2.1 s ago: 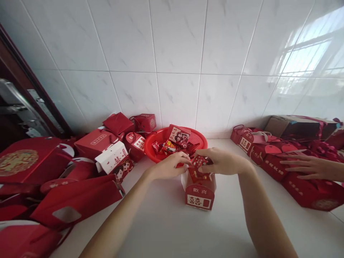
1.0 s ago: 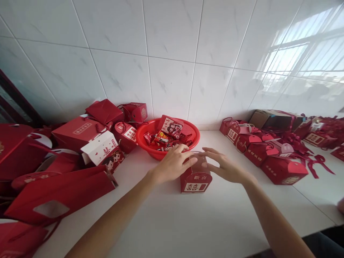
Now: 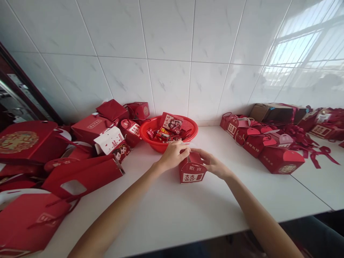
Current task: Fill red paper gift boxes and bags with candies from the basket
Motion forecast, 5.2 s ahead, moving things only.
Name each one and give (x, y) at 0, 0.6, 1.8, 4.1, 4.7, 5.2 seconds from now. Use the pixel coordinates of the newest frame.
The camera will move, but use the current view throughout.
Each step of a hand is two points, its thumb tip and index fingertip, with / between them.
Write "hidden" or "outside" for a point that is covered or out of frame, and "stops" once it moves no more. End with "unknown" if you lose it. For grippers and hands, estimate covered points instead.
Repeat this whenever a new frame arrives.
red gift box with red cord handles: (31, 222) (31, 222) (31, 222) (102, 229) (181, 164) (179, 166)
left hand: (188, 148)/(191, 154) (193, 156)/(191, 153) (177, 161)/(183, 154) (90, 204)/(84, 205) (177, 159)/(178, 156) (171, 151)/(168, 155)
right hand: (195, 165)/(188, 150) (197, 160)/(189, 152) (177, 180)/(180, 158) (196, 164)/(191, 160) (182, 160)/(179, 156) (191, 155)/(189, 152)

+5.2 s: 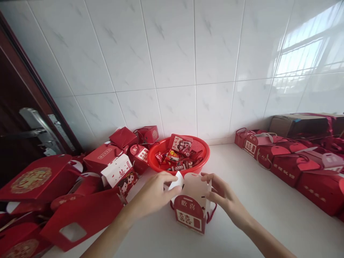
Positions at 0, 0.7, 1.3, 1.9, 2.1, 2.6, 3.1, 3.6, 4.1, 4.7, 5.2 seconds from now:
bunch of red wrapped candies: hidden hidden (178, 151) (179, 142) (185, 143) (188, 146) (190, 147) (192, 148) stops
left hand: (180, 185)/(178, 189) (192, 170)/(190, 164) (179, 160)/(180, 153) (185, 145)/(184, 139) (185, 145)/(183, 139) (180, 143)/(181, 137) (184, 139)/(183, 142) (184, 162)/(186, 161) (185, 165)/(188, 163) (180, 172)/(175, 168) (177, 162)/(181, 157)
right hand: (204, 190)/(202, 184) (208, 182)/(203, 175) (208, 183)/(204, 177) (204, 153)/(204, 152) (190, 146)/(193, 141) (191, 146)/(191, 143) (191, 147)/(190, 142) (192, 147)/(192, 141) stops

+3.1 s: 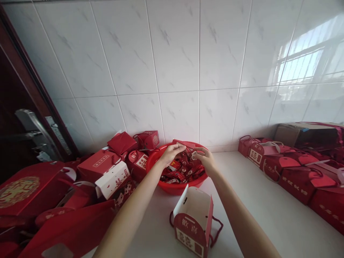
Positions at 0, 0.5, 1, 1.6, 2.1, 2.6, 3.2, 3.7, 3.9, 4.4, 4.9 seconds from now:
left hand: (187, 147)/(185, 150) (186, 170)/(188, 170) (187, 174)/(190, 172) (181, 181)/(176, 177) (178, 170)/(182, 164) (182, 171)/(185, 160) (191, 155)/(189, 151) (179, 163)/(185, 162) (187, 182)/(188, 176) (189, 180)/(188, 176) (186, 186)/(196, 185)
right hand: (194, 156)/(194, 150) (195, 155)/(196, 149) (195, 154)/(197, 150) (194, 154)/(197, 150) (195, 154)/(196, 151) (195, 154)/(196, 151) (192, 153)/(196, 155) (197, 148)/(201, 151) stops

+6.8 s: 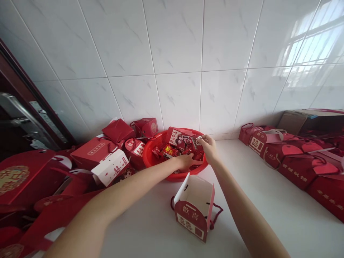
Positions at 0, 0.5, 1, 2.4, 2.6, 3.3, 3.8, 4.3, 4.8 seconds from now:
bunch of red wrapped candies: (198, 143) (199, 142) (200, 140) (198, 141) (197, 141) (196, 134) (194, 140) (195, 146) (195, 149)
red and black wrapped candies: hidden hidden hidden hidden (187, 150) (181, 134) (173, 141) (172, 134) (168, 137)
left hand: (192, 171)/(199, 166) (192, 162)/(189, 163) (184, 139)/(181, 143) (187, 156)/(187, 155) (187, 158)/(189, 151) (182, 133)/(181, 133) (181, 143)/(180, 133) (175, 138)/(170, 126) (176, 138)/(178, 136)
right hand: (196, 137)/(199, 140) (197, 136)/(200, 140) (199, 135)/(201, 138) (195, 136)/(200, 139) (195, 136)/(199, 139) (194, 132)/(197, 133) (197, 139)/(195, 139) (194, 146)/(195, 145) (193, 152)/(193, 149)

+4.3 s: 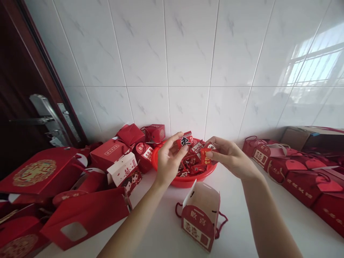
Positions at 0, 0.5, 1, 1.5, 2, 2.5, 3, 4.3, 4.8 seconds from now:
bunch of red wrapped candies: (207, 153) (207, 155) (210, 154) (217, 148) (208, 169) (205, 174) (201, 174) hidden hidden
red and black wrapped candies: (185, 140) (181, 143) (182, 144) (195, 174) (190, 168) (189, 172) (188, 174) hidden hidden
dark red candy packet with white print: hidden hidden hidden hidden hidden (221, 202) (221, 202) (242, 252) (227, 189)
left hand: (188, 145)/(183, 133) (190, 144)/(190, 143) (190, 146)/(190, 145) (205, 181)/(210, 169) (193, 183)/(196, 185) (190, 183)/(187, 184) (192, 184)/(195, 186) (193, 198)/(199, 178) (191, 202)/(200, 178)
right hand: (207, 152)/(206, 152) (206, 158)/(204, 155) (209, 154)/(208, 152) (220, 148)/(220, 146) (203, 173)/(206, 168) (195, 174)/(206, 172) (201, 175)/(204, 174) (240, 255)/(234, 230) (228, 200)/(218, 178)

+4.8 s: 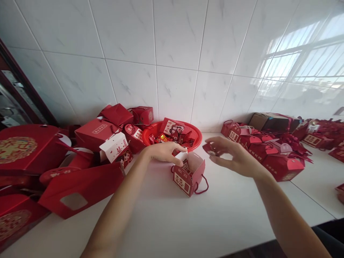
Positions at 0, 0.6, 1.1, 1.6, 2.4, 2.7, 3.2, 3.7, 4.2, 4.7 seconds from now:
red gift box with red cord handles: (188, 173) (188, 175) (195, 172) (197, 172) (200, 177) (201, 177) (210, 167) (202, 172) (232, 180) (318, 195)
left hand: (183, 166)/(188, 151) (183, 166)/(189, 151) (194, 161)/(197, 157) (194, 167)/(194, 161) (203, 169)/(194, 168) (205, 168)/(194, 168) (208, 143)/(209, 138) (222, 165)/(218, 137) (238, 191)/(235, 152) (226, 170)/(228, 155)
right hand: (211, 157)/(204, 145) (197, 164)/(192, 163) (200, 164)/(198, 152) (206, 157)/(199, 159) (209, 159)/(206, 163) (217, 162)/(211, 153) (211, 151)/(207, 145) (211, 154)/(208, 148) (250, 162)/(250, 158) (333, 179)/(337, 176)

